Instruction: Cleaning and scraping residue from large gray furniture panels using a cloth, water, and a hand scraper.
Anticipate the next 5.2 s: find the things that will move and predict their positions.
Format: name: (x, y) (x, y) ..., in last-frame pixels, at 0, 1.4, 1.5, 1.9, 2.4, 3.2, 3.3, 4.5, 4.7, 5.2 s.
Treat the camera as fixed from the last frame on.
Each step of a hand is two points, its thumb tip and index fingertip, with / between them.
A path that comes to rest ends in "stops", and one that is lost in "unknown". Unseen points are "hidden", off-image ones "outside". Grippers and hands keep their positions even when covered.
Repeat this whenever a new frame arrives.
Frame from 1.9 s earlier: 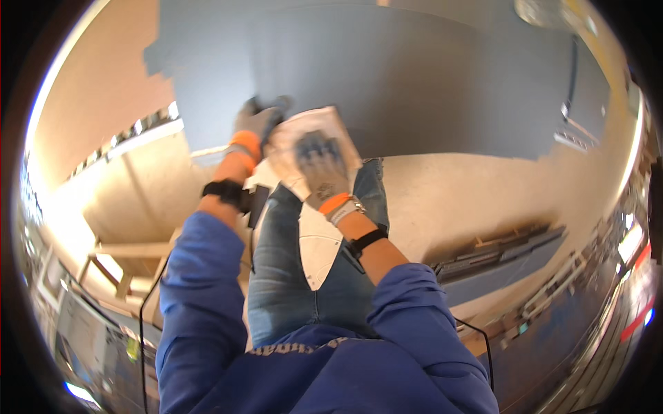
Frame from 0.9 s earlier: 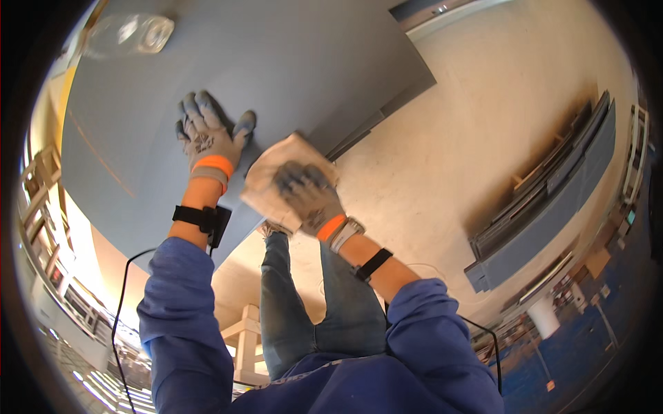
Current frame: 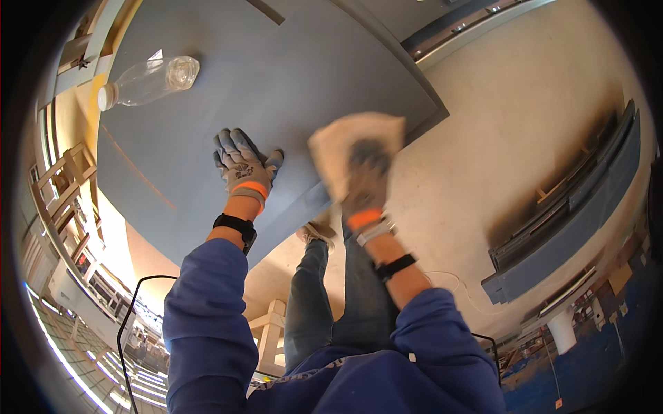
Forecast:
pale pink cloth: (354, 147) (207, 195) stops
large gray furniture panel: (311, 119) (202, 275) stops
small metal cutter tool: hidden hidden hidden hidden (277, 372) (277, 372) (275, 371) (314, 377) (306, 376) (304, 372)
left hand: (271, 163)/(235, 143) (294, 282)/(294, 274) (293, 288)/(293, 280) (249, 333)/(254, 326) (275, 379)/(282, 374) (272, 371)/(279, 369) (271, 371)/(279, 369) (313, 376)/(314, 376) (304, 374)/(305, 374) (303, 370)/(304, 371)
right hand: (341, 184)/(353, 155) (239, 211)/(209, 184) (247, 221)/(216, 196) (283, 303)/(297, 297) (228, 307)/(231, 296) (254, 346)/(259, 340) (257, 344)/(261, 338) (269, 368)/(261, 365) stops

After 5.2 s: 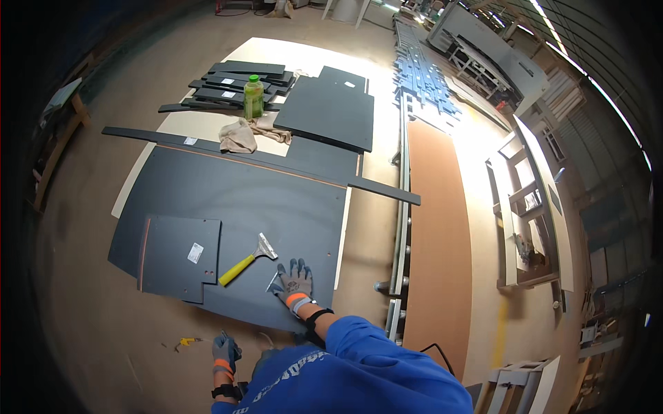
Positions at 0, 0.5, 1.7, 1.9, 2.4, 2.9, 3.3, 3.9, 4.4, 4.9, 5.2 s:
small metal cutter tool: (225, 336) (216, 329) (355, 376) (385, 411) outside (423, 399) (421, 411) outside outside outside outside
flat dark scraper blade: (272, 282) (315, 286) outside outside outside outside outside outside outside outside outside
left hand: (230, 339)/(229, 342) (223, 332)/(222, 333) (356, 381)/(349, 380) outside/(374, 413) outside (421, 402)/(421, 399) (418, 413)/(419, 410) outside/(393, 413) outside outside outside
right hand: (275, 290)/(282, 264) (309, 288)/(328, 275) outside outside outside outside outside outside outside outside outside

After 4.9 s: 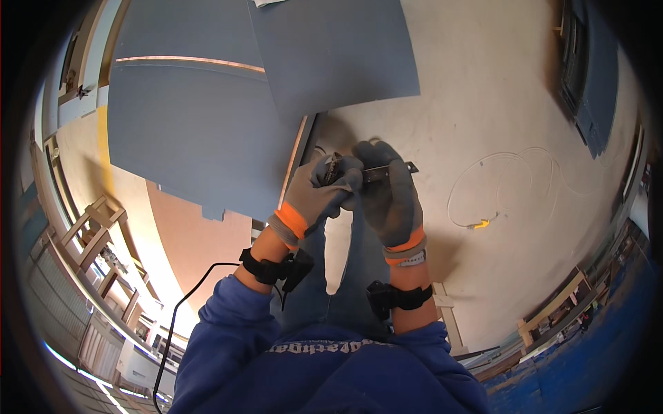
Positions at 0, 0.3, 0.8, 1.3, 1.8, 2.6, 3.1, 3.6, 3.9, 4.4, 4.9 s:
large gray furniture panel: (337, 41) (337, 41) (337, 41) (337, 41) (337, 41) (354, 68) stops
small metal cutter tool: (331, 168) (346, 192) (360, 189) (369, 192) (363, 178) (315, 65) stops
flat dark scraper blade: (390, 171) (410, 208) (451, 223) (442, 220) (391, 183) (397, 121) (399, 123) (399, 120) (405, 118) (406, 136) (402, 121)
left hand: (347, 186)/(349, 170) (359, 213)/(363, 189) (366, 207)/(365, 179) (387, 227)/(373, 171) (377, 201)/(359, 162) (333, 81)/(310, 68) (330, 83)/(314, 60) (318, 85)/(310, 62) (321, 86)/(308, 62) (339, 81)/(322, 56) (322, 87)/(311, 64)
right hand: (403, 169)/(389, 145) (396, 199)/(392, 184) (423, 219)/(430, 191) (404, 227)/(419, 188) (378, 208)/(405, 184) (395, 116)/(388, 110) (392, 115)/(389, 111) (392, 112)/(385, 109) (392, 109)/(391, 109) (397, 127)/(396, 128) (393, 110)/(389, 112)

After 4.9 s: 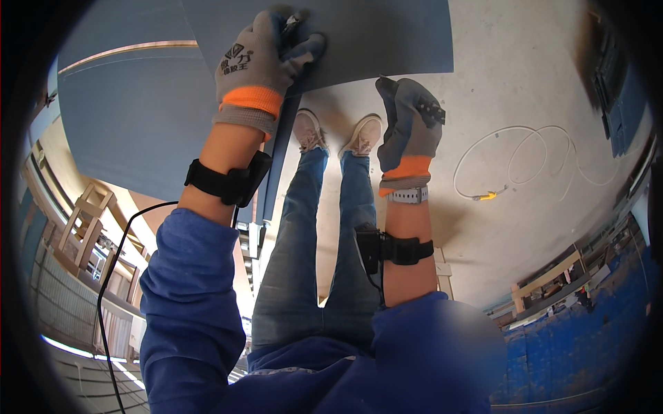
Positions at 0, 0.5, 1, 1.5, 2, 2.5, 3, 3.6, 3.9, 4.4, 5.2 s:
large gray furniture panel: (347, 33) (338, 30) (339, 32) (334, 31) (335, 30) (344, 21) (352, 23) (346, 28) (347, 28) (347, 30) (340, 31)
flat dark scraper blade: (420, 103) (420, 101) (412, 100) (411, 101) (416, 104) (428, 117) (425, 91) (423, 86) (418, 95) (392, 101) (393, 102)
left hand: (299, 52)/(279, 20) (292, 50)/(276, 14) (290, 49)/(281, 15) (294, 46)/(280, 8) (296, 47)/(281, 11) (307, 38)/(279, 16) (305, 39)/(282, 11) (300, 42)/(276, 13) (300, 39)/(277, 8) (303, 41)/(283, 7) (295, 41)/(273, 7)
right hand: (407, 88)/(400, 87) (413, 87)/(405, 88) (392, 88)/(400, 84) (394, 86)/(400, 92) (401, 90)/(405, 87) (416, 102)/(415, 100) (412, 79)/(410, 74) (404, 75)/(404, 67) (395, 94)/(408, 81) (366, 96)/(387, 89) (367, 96)/(385, 87)

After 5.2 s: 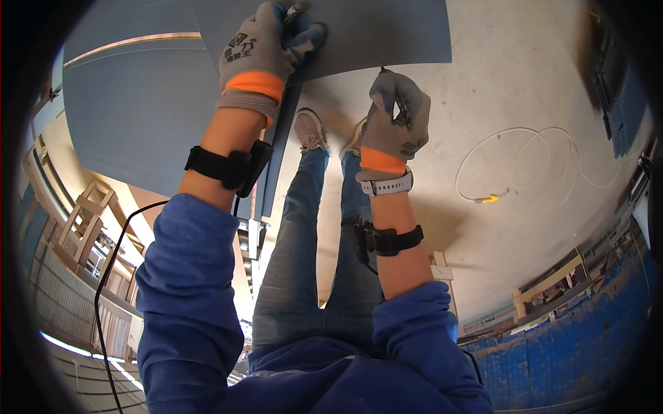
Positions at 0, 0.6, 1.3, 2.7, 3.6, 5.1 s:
large gray furniture panel: (347, 28) (340, 31) outside outside outside outside
flat dark scraper blade: (397, 100) (392, 100) (380, 214) hidden hidden hidden
left hand: (304, 40)/(283, 7) (296, 45)/(282, 13) (325, 162)/(323, 152) (423, 356)/(426, 344) (365, 311)/(366, 287) (350, 97)/(360, 107)
right hand: (372, 94)/(389, 86) (374, 93)/(389, 84) (380, 225)/(370, 221) (380, 322)/(375, 317) (481, 326)/(478, 318) outside

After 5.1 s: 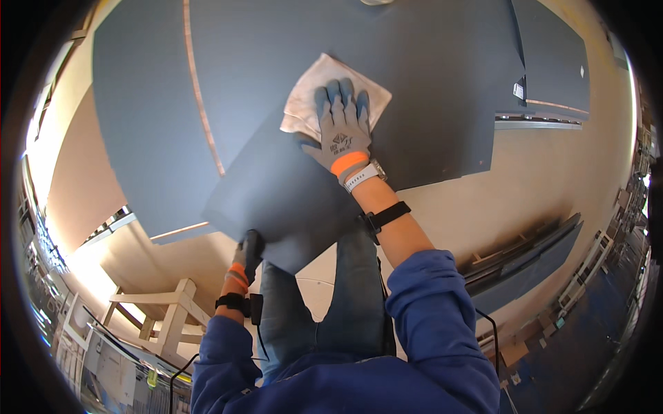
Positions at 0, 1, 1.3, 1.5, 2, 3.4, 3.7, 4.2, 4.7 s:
pale pink cloth: (334, 95) (424, 220) (387, 236) (401, 257) (418, 220) (520, 102) (370, 106) (416, 109) (465, 122)
large gray furniture panel: (347, 129) (431, 109) (426, 134) (439, 153) (472, 108) (432, 118) (434, 101) (426, 104) (403, 116)
left hand: (256, 232)/(255, 231) (359, 104)/(331, 68) (381, 134)/(355, 87) (389, 253)/(382, 188) (249, 214)/(265, 143) (260, 98)/(239, 114) (250, 82)/(233, 102) (288, 71)/(260, 96) (286, 75)/(259, 102)
right hand: (314, 136)/(337, 84) (433, 210)/(421, 215) (394, 213)/(382, 206) (402, 229)/(389, 215) (430, 219)/(413, 203) (497, 104)/(501, 100) (359, 140)/(352, 107) (395, 141)/(397, 126) (437, 144)/(444, 128)

